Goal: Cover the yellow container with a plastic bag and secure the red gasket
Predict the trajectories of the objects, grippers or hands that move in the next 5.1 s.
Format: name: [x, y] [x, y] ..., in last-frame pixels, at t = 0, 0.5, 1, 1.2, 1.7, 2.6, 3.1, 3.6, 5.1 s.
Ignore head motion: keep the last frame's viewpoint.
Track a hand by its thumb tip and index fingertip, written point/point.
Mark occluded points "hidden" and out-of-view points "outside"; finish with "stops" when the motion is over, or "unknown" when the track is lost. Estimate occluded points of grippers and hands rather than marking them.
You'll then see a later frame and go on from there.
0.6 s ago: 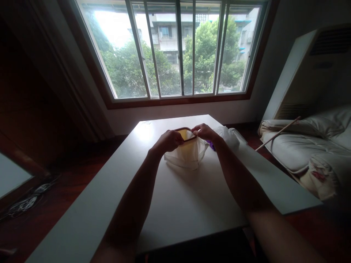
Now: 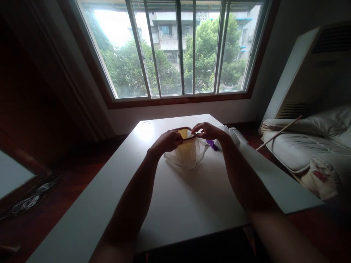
left hand: [182, 142]/[183, 143] [182, 141]/[182, 142] [182, 140]/[182, 143] [182, 140]/[182, 144] [182, 141]/[184, 142] [181, 140]/[183, 141] [180, 140]/[183, 141] [183, 138]/[182, 137] [178, 133]/[178, 131]
right hand: [197, 135]/[191, 135] [195, 136]/[190, 137] [195, 135]/[191, 137] [196, 135]/[191, 137] [194, 139]/[191, 137] [193, 137]/[191, 137] [194, 136]/[191, 137] [195, 132]/[190, 133] [187, 134]/[183, 128]

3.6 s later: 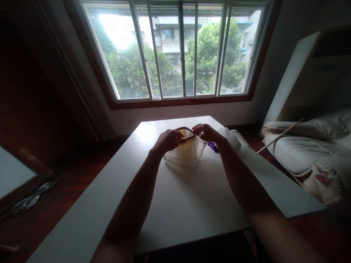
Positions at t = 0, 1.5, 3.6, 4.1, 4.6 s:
red gasket ring: [185, 134] [183, 138] [185, 139] [188, 141] [186, 138]
left hand: [184, 139]/[183, 138] [179, 134]/[179, 132] [184, 163]/[178, 149] [184, 169]/[178, 150] [187, 167]/[173, 142]
right hand: [196, 133]/[191, 134] [187, 135]/[184, 129] [193, 163]/[192, 145] [196, 166]/[191, 153] [192, 164]/[189, 153]

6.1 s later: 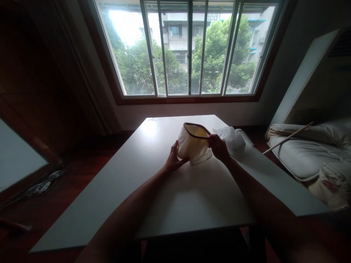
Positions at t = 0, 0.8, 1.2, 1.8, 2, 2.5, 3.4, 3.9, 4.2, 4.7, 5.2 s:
yellow plastic container: [194, 141] [216, 125] [219, 125] [220, 125] [220, 125] [220, 125] [220, 125] [217, 122] [214, 120] [189, 134] [185, 146]
red gasket ring: [197, 131] [218, 116] [220, 116] [221, 116] [221, 116] [221, 116] [221, 116] [218, 114] [216, 113] [191, 123] [185, 134]
empty white plastic bag: [194, 148] [212, 128] [213, 129] [216, 129] [216, 129] [216, 129] [216, 129] [213, 125] [211, 123] [188, 140] [188, 152]
left hand: [188, 159]/[177, 140] [185, 159]/[186, 158] [185, 159]/[186, 156] [182, 153]/[176, 145] [184, 154]/[178, 147] [185, 156]/[178, 149] [184, 157]/[183, 158] [184, 157]/[182, 158] [183, 157]/[182, 158] [179, 147]/[169, 135] [184, 154]/[171, 136]
right hand: [208, 140]/[208, 139] [211, 115]/[214, 120] [206, 117]/[211, 117] [195, 153]/[199, 145] [196, 152]/[200, 146] [195, 154]/[200, 147] [198, 144]/[199, 140] unknown

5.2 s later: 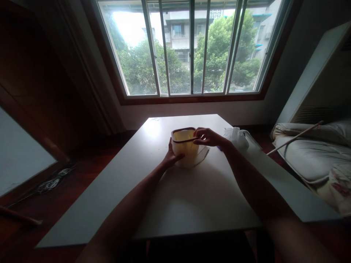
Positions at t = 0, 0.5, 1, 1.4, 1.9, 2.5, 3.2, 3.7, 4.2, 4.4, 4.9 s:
red gasket ring: [185, 134] [182, 133] [192, 116] [180, 129] [147, 126] [148, 141] [150, 146] stops
empty white plastic bag: [189, 153] [189, 150] [190, 151] [191, 152] [191, 152] [191, 151] [192, 142] [191, 140] [186, 138] [185, 130] [138, 132]
right hand: [194, 143]/[197, 141] [193, 139]/[195, 139] [200, 122]/[200, 125] [189, 135]/[190, 134] [189, 135]/[187, 130] [192, 141]/[192, 138] [198, 123]/[200, 126] [175, 149]/[173, 147] [194, 130]/[194, 128] [191, 126]/[190, 125] [209, 123]/[209, 123]

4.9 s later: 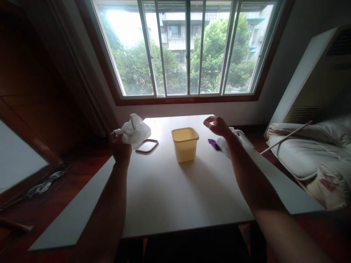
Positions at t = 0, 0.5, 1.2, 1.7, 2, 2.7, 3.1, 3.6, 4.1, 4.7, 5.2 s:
empty white plastic bag: [134, 132] [131, 143] [130, 149] stops
filled white plastic bag: [229, 144] [228, 144] [207, 122] [189, 143] [187, 146] [187, 154] [181, 159] [180, 160] [182, 161] stops
left hand: [128, 137]/[129, 136] [143, 150]/[134, 142] [162, 140]/[163, 140] [178, 151]/[181, 143] [177, 150]/[177, 138] [180, 150]/[182, 147] [179, 152]/[180, 151] [175, 147]/[174, 151] [175, 147]/[175, 149] [178, 147]/[176, 150] [175, 144]/[173, 145]
right hand: [204, 124]/[204, 124] [227, 131]/[226, 131] [224, 109]/[220, 111] [198, 125]/[196, 127] [194, 133]/[190, 135] [187, 149]/[184, 149] [184, 147]/[183, 148] [190, 141]/[192, 141] [184, 147]/[184, 146] [186, 140]/[187, 140] [186, 145]/[183, 142]

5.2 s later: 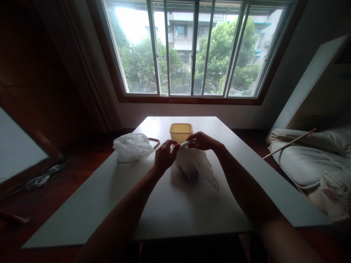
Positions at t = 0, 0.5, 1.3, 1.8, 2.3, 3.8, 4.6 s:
yellow plastic container: [181, 133] [181, 133] [181, 133] [181, 133] [182, 138] [184, 145] [184, 145]
filled white plastic bag: [189, 162] [190, 151] [189, 158] [194, 162] [213, 133] [183, 118] [181, 128]
left hand: [179, 145]/[176, 146] [166, 146]/[168, 144] [167, 144]/[166, 136] [180, 148]/[185, 143] [178, 139]/[175, 131] [177, 131]/[170, 121] [176, 135]/[178, 140]
right hand: [190, 147]/[187, 143] [211, 125]/[210, 125] [200, 134]/[201, 134] [190, 144]/[191, 143] [223, 109]/[225, 107] [186, 116]/[188, 116] [186, 130]/[182, 127]

